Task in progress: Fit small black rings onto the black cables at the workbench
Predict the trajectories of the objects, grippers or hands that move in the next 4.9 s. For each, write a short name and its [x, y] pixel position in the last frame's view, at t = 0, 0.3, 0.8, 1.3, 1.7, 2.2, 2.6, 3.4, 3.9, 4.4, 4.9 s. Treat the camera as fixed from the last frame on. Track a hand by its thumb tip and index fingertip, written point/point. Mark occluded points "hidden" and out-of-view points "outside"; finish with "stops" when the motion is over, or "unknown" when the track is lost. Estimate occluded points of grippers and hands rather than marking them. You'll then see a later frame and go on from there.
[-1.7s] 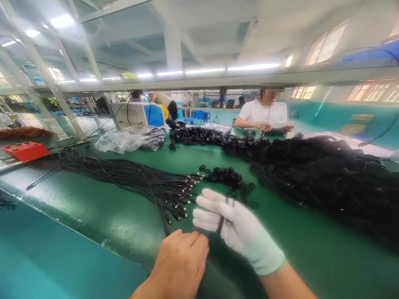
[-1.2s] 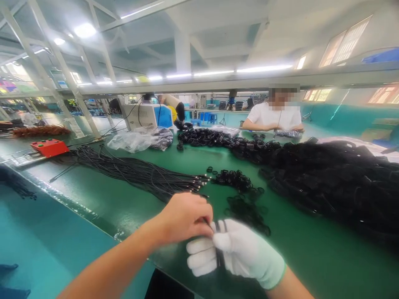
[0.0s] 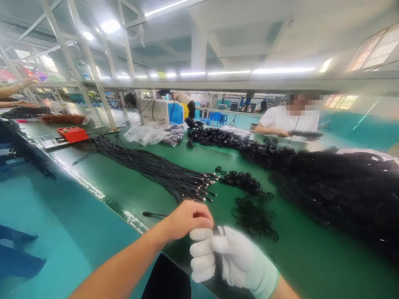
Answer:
black cable with metal plugs: [218, 253] [229, 225] [221, 236] [226, 246] [222, 234] [227, 248] [232, 252] [222, 229] [217, 229] [217, 232] [232, 228]
left hand: [210, 225]/[212, 229] [198, 225]/[202, 231] [217, 233]/[211, 230] [218, 225]/[216, 225] [216, 235]/[216, 228] [218, 236]/[232, 231] [221, 231]/[234, 237] [213, 215]/[219, 213] [212, 220]/[213, 219] [207, 218]/[213, 220] [208, 209]/[209, 213]
right hand: [218, 245]/[210, 242] [233, 205]/[222, 196] [219, 224]/[208, 220] [223, 234]/[207, 239] [220, 245]/[205, 255] [226, 266]/[216, 289] [241, 239]/[224, 259] [220, 232]/[205, 221] [207, 236]/[204, 237] [208, 230]/[204, 231] [231, 219]/[218, 216]

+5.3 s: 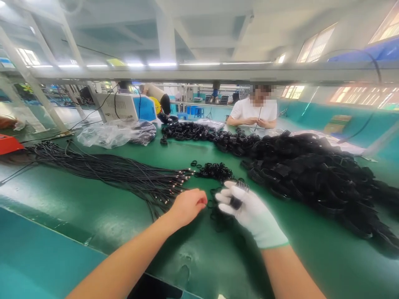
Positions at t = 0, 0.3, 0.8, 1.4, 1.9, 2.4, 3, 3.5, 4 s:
black cable with metal plugs: [236, 195] [230, 198] [223, 206] [218, 206] [202, 223] [215, 219] [199, 217] [197, 216] [195, 216]
small black ring: hidden hidden [203, 203] [195, 217] [204, 239] hidden hidden hidden hidden
left hand: [203, 206]/[205, 207] [208, 201]/[208, 204] [199, 201]/[199, 210] [189, 227]/[198, 218] [201, 247]/[203, 220] [196, 220]/[197, 224] [193, 203]/[205, 203] [197, 208]/[204, 197] [196, 215]/[194, 218]
right hand: [233, 186]/[230, 184] [221, 192]/[222, 188] [220, 211]/[208, 200] [207, 217]/[203, 196] [199, 235]/[196, 200] [209, 239]/[200, 211] [206, 205]/[191, 213] [201, 205]/[188, 208] [192, 225]/[188, 206]

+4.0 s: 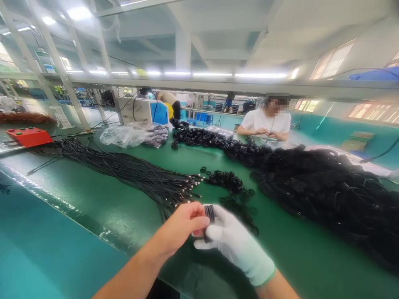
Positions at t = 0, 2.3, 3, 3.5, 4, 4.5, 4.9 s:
left hand: [210, 221]/[207, 223] [158, 180]/[161, 179] [172, 168]/[171, 165] [141, 181]/[140, 177] [154, 178]/[154, 174] [160, 175]/[160, 171] [163, 184]/[163, 179]

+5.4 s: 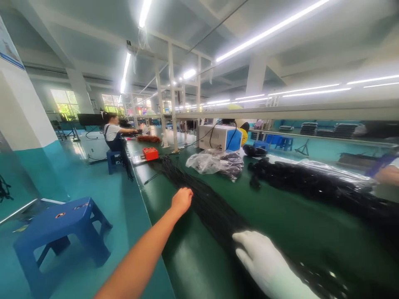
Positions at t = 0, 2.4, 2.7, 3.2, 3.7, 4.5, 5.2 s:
bundle of straight black cables: [209, 206] [172, 192] [166, 182] [167, 182] [176, 186] [191, 195] [203, 214]
left hand: [192, 198]/[191, 193] [155, 168]/[153, 168] [156, 168]/[154, 169] [159, 168]/[159, 166] [162, 163]/[164, 162] [223, 211]/[224, 211] [230, 222]/[233, 225]

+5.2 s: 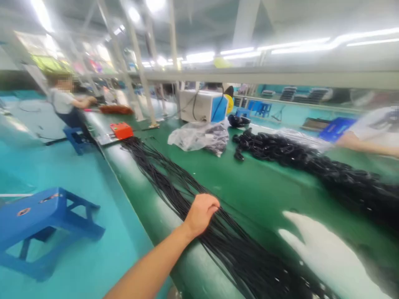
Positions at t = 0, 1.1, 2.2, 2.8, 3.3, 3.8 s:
bundle of straight black cables: [190, 203] [202, 230] stops
left hand: [218, 205]/[220, 207] outside outside unknown
right hand: [277, 235]/[277, 224] outside unknown

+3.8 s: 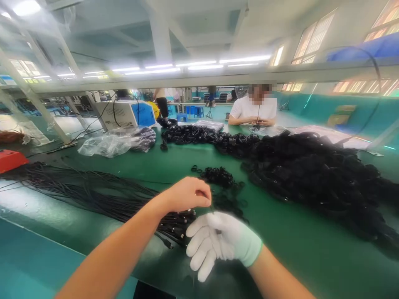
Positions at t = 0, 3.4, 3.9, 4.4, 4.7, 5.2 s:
black cable with metal plugs: [216, 226] [216, 223] [200, 272] [211, 229] [198, 245] [201, 264]
left hand: [208, 203]/[209, 205] [195, 240]/[194, 248] [191, 240]/[192, 244] [191, 247]/[193, 256] [195, 245]/[188, 245] [192, 235]/[190, 243]
right hand: [206, 214]/[190, 234] [212, 210]/[202, 204] [195, 268]/[178, 266] [209, 213]/[197, 204] [192, 240]/[182, 232] [196, 253]/[182, 258]

